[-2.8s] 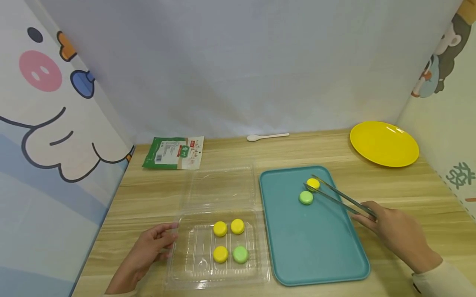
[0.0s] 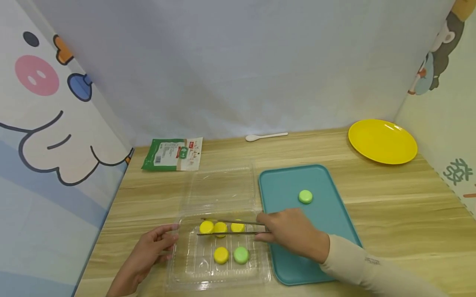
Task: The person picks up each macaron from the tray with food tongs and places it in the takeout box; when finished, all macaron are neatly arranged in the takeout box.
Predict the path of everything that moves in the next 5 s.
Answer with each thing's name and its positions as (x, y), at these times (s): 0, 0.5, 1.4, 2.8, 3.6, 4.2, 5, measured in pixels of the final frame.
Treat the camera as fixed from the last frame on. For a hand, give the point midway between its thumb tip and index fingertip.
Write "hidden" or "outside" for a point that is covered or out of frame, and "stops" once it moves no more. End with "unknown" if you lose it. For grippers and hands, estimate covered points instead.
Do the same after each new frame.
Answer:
metal food tongs: (242, 228) (234, 230) (233, 231) (272, 216) (300, 210) (314, 209) (330, 209)
right hand: (255, 228) (245, 231) (243, 231) (280, 221) (308, 217) (319, 217) (333, 217)

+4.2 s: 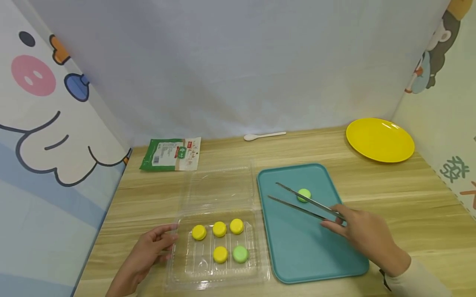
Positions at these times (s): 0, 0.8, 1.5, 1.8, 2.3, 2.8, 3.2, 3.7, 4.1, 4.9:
metal food tongs: (313, 208) (328, 207) (336, 211) (337, 211) (335, 210) (327, 208) (314, 204) (298, 206) (289, 212) (270, 223)
green macaron: (303, 196) (303, 196) (303, 196) (304, 194) (303, 193) (293, 190) (279, 188) (261, 192) (253, 198) (233, 215)
right hand: (318, 216) (331, 215) (338, 220) (339, 222) (338, 221) (332, 217) (320, 212) (305, 213) (297, 219) (280, 227)

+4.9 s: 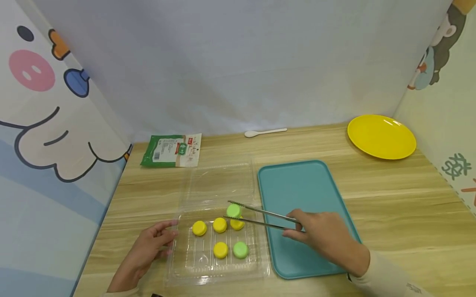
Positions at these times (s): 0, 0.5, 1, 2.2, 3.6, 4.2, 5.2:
metal food tongs: (270, 219) (257, 230) (244, 242) (234, 249) (266, 229) (295, 214) (349, 201)
green macaron: (234, 211) (219, 226) (209, 242) (199, 255) stops
right hand: (280, 224) (269, 233) (261, 242) (245, 249) (272, 231) (305, 221) (347, 206)

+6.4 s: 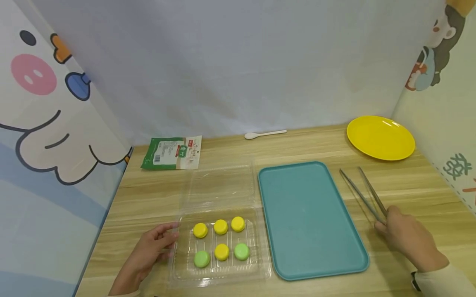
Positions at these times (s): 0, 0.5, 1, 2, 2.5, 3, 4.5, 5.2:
left hand: (180, 223) (180, 223) (180, 223) (177, 188) (183, 183) (182, 181) (170, 201) (170, 221)
right hand: (370, 219) (364, 224) (355, 208) (254, 174) (249, 173) (248, 169) (254, 191) (259, 215)

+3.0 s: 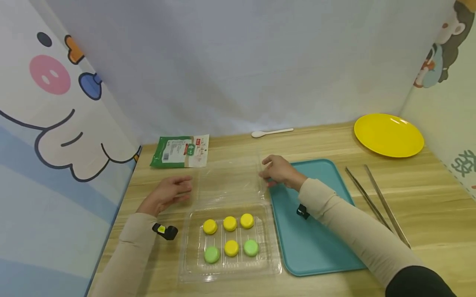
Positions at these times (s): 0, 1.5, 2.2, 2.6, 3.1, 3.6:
left hand: (191, 179) (181, 198) (180, 218) (181, 233) (183, 250) unknown
right hand: (256, 167) (263, 188) (268, 212) (269, 231) (270, 241) unknown

